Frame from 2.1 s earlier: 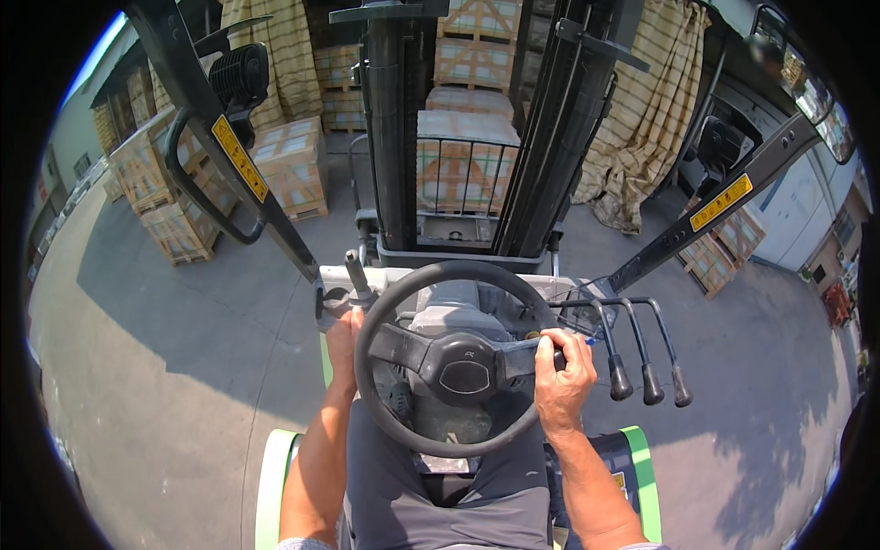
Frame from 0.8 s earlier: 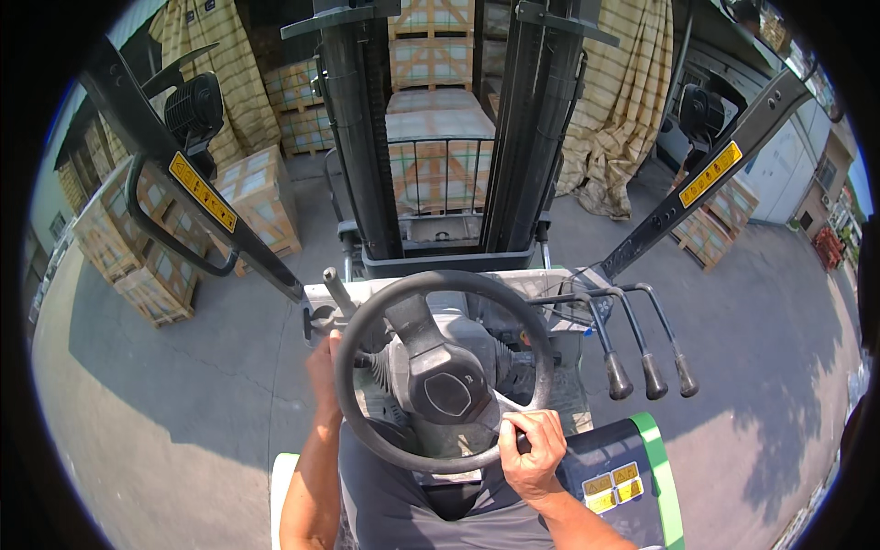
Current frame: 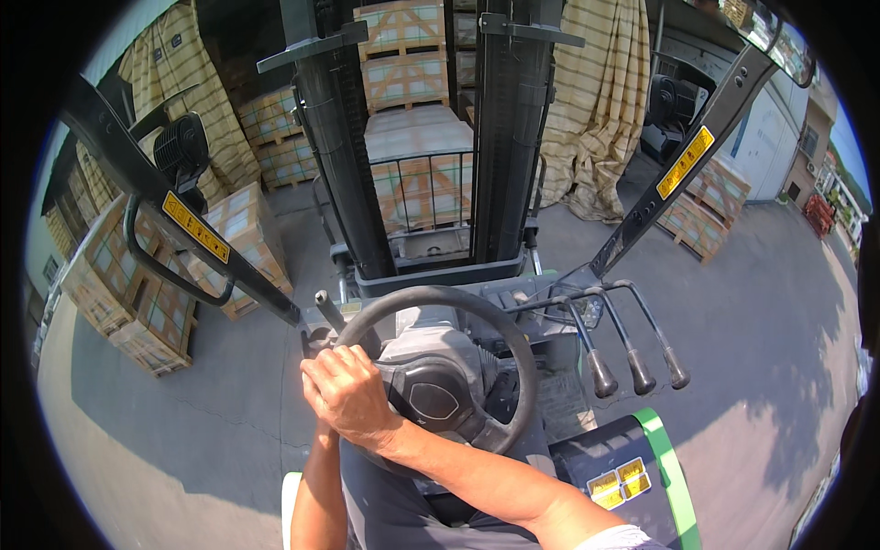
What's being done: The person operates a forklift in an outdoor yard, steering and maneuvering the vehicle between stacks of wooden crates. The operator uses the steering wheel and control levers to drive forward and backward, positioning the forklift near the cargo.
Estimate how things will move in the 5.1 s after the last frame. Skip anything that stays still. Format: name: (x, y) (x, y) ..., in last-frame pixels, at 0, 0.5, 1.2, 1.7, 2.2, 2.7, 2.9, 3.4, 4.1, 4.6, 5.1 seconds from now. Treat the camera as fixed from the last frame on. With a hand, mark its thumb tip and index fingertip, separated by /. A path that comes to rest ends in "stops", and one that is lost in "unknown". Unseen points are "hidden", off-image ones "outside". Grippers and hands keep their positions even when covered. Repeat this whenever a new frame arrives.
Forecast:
black forklift steering wheel with knob: (432, 385) (437, 376) (418, 318) (418, 319) (416, 315) (418, 315) (415, 313) (416, 315) stops
left hand: (328, 351)/(335, 359) (338, 343)/(345, 350) (330, 291)/(336, 286) (330, 292)/(335, 290) (327, 278)/(337, 292) (328, 286)/(338, 302) (335, 312)/(341, 316) (343, 317)/(344, 319) (328, 312)/(341, 322) (342, 313)/(343, 314) (335, 311)/(340, 323)
right hand: (310, 376)/(311, 366) (447, 452)/(446, 446) (458, 327)/(459, 320) (466, 317)/(465, 312) (464, 260)/(464, 253) (451, 235)/(452, 229) (452, 233)/(452, 227) (460, 240)/(460, 234) (455, 249)/(455, 242) stops

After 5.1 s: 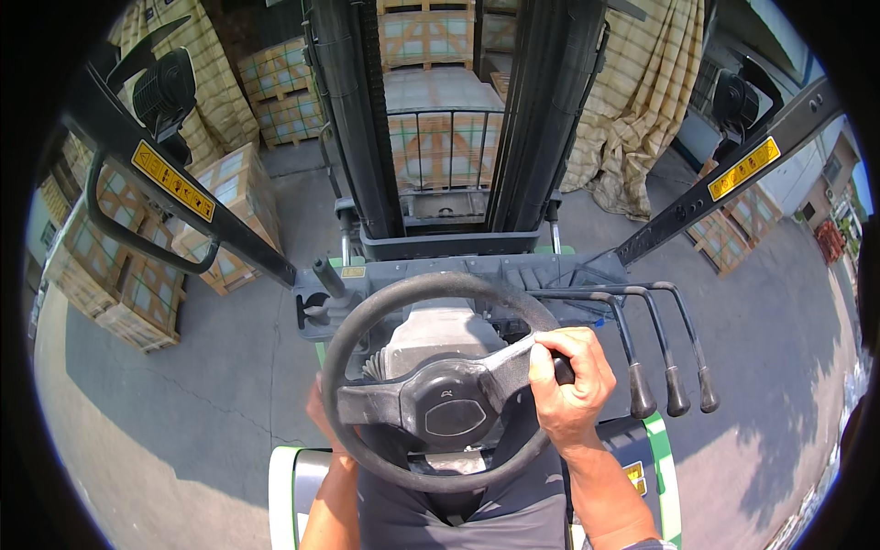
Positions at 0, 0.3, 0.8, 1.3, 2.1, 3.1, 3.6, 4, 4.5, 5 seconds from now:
left hand: (331, 380)/(339, 391) (327, 378)/(338, 391) (316, 381)/(335, 392) (316, 381)/(338, 387) (320, 381)/(338, 386) (334, 382)/(336, 372) (335, 385)/(341, 383) (340, 384)/(344, 389) (338, 385)/(340, 393) (335, 386)/(339, 395)
right hand: (535, 347)/(543, 340) (536, 352)/(545, 343) (535, 355)/(543, 347) (539, 360)/(549, 351) (539, 361)/(555, 341) outside outside outside outside outside

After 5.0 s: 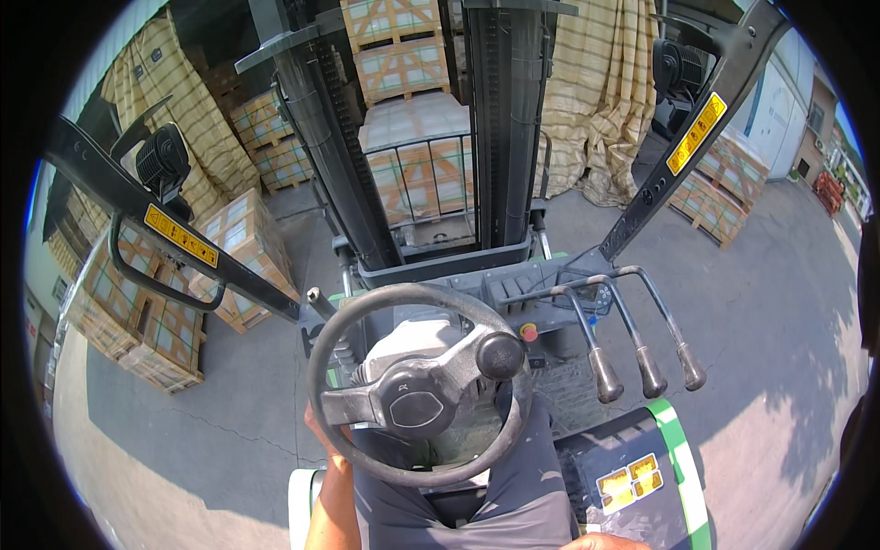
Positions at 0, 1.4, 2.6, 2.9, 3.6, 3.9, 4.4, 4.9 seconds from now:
black hydraulic control lever: (605, 374) (595, 407) (590, 425) (590, 422) (599, 438) (592, 427) stops
left hand: (328, 397)/(332, 404) (318, 398)/(327, 395) (317, 398)/(325, 393) (311, 401)/(323, 400) (308, 407)/(325, 414) (304, 400)/(324, 405) (306, 398)/(324, 404) (317, 399)/(324, 394)
right hand: outside (581, 420)/(594, 399) (578, 438)/(589, 418) (576, 437)/(587, 417) (579, 454)/(588, 435) (578, 442)/(588, 423) stops

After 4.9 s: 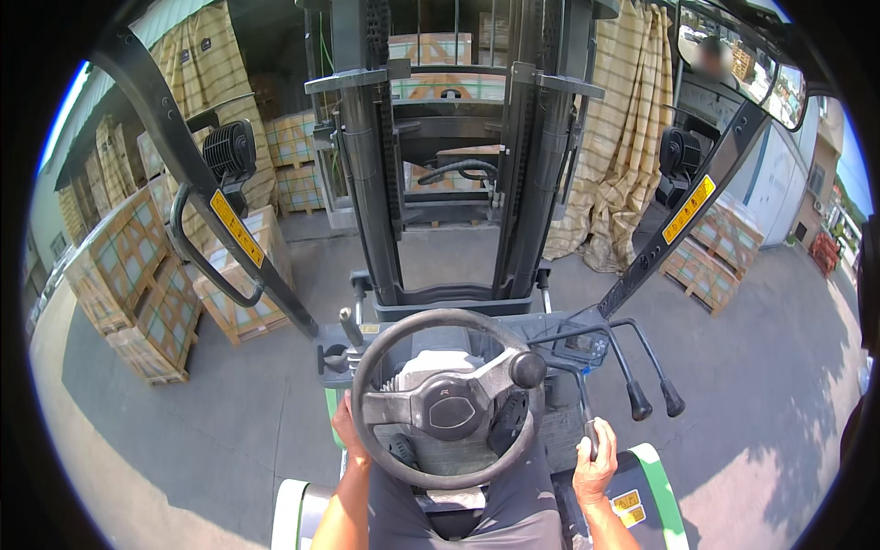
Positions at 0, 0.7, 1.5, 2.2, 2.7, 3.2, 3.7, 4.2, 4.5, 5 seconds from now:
black hydraulic control lever: (590, 436) (603, 388) (606, 400) stops
left hand: (353, 398)/(359, 395) (357, 389)/(364, 390) (349, 390)/(360, 399) (359, 356)/(366, 369) (360, 356)/(367, 370) (361, 355)/(367, 368) (352, 370)/(360, 383) (353, 373)/(361, 387) (347, 362)/(358, 375) (363, 361)/(371, 369)
right hand: (587, 440)/(597, 424) (590, 399)/(600, 382) (568, 402)/(577, 384) (490, 343)/(494, 332) (498, 345)/(502, 335) (493, 333)/(497, 325) (503, 370)/(504, 362) (504, 377)/(505, 370) (496, 363)/(500, 354) (540, 398)/(552, 379)

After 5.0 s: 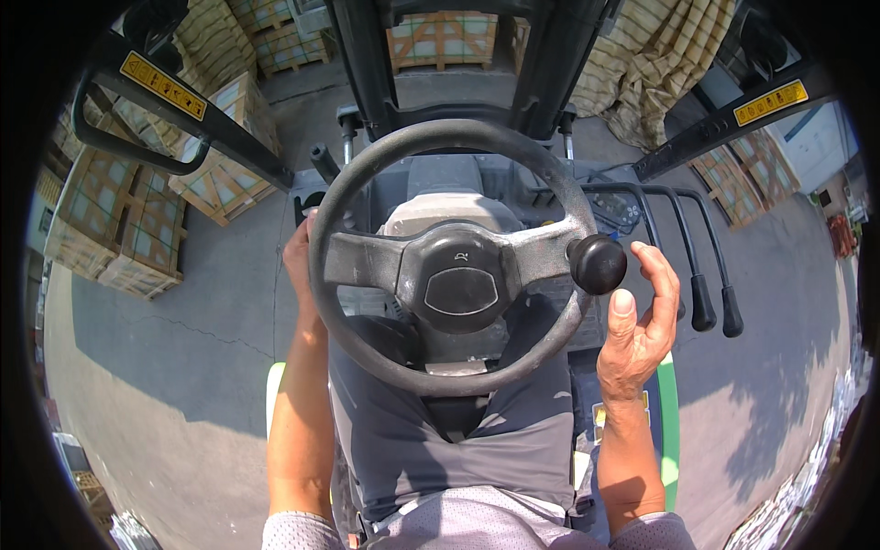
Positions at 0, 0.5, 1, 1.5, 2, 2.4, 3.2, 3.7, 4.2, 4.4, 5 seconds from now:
black hydraulic control lever: (670, 294) (681, 239) (684, 218) (685, 221) (680, 257) (662, 294) stops
left hand: (317, 214)/(335, 225) (307, 212)/(330, 228) (303, 218)/(324, 234) (307, 218)/(328, 232) (307, 223)/(327, 239) (306, 221)/(322, 240) (314, 225)/(330, 228) (338, 237)/(330, 226) (328, 228)/(336, 224) (330, 230)/(339, 224) (325, 219)/(339, 234)
right hand: (616, 286)/(636, 253) (675, 231)/(690, 222) (680, 210)/(695, 202) (676, 213)/(687, 205) (660, 255)/(678, 245) (619, 319)/(658, 279) (543, 273)/(553, 268) (550, 278)/(560, 272) (536, 324)/(551, 307) (533, 326)/(543, 314) (653, 314)/(664, 298)

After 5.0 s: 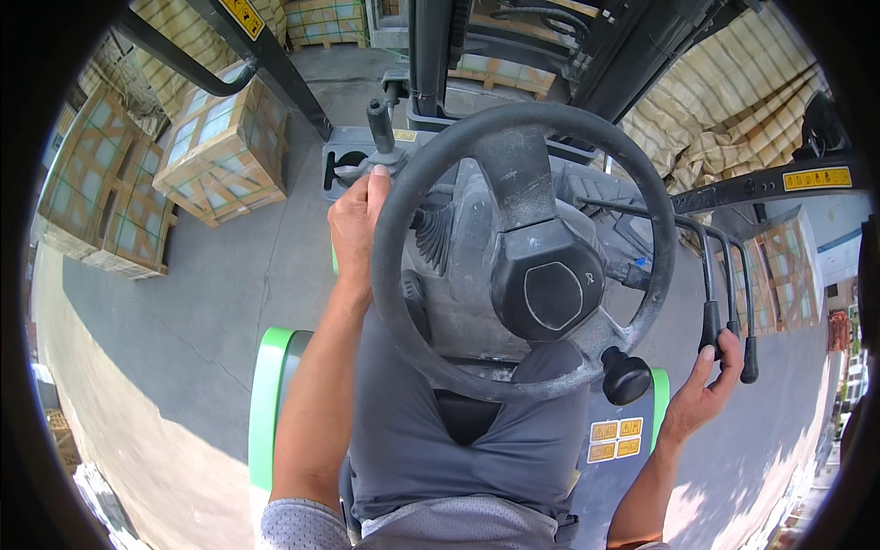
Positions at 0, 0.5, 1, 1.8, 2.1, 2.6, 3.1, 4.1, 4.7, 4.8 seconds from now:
black forklift steering wheel with knob: (532, 264) (532, 264) (532, 264) (532, 264) (533, 257) (531, 255) (537, 257) (472, 322) (407, 311) (396, 300)
black hydraulic control lever: (711, 329) (742, 282) (740, 284) (702, 333) (702, 333) (702, 333) (702, 333) (702, 333) (702, 333) hidden
left hand: (381, 170)/(390, 191) (379, 177)/(387, 205) (379, 177)/(384, 209) (376, 169)/(386, 197) (375, 162)/(382, 196) (376, 159)/(376, 195) (386, 165)/(391, 195) (372, 205)/(381, 230) (289, 345)/(276, 341) (284, 375)/(265, 367)
right hand: (713, 348)/(723, 334) (744, 273)/(745, 266) (741, 276)/(743, 268) (688, 351)/(714, 335) (593, 369)/(612, 372) (348, 320)/(368, 321) (675, 181)/(677, 194) (378, 370)/(383, 375) (378, 335)/(386, 345) (372, 261)/(380, 270)

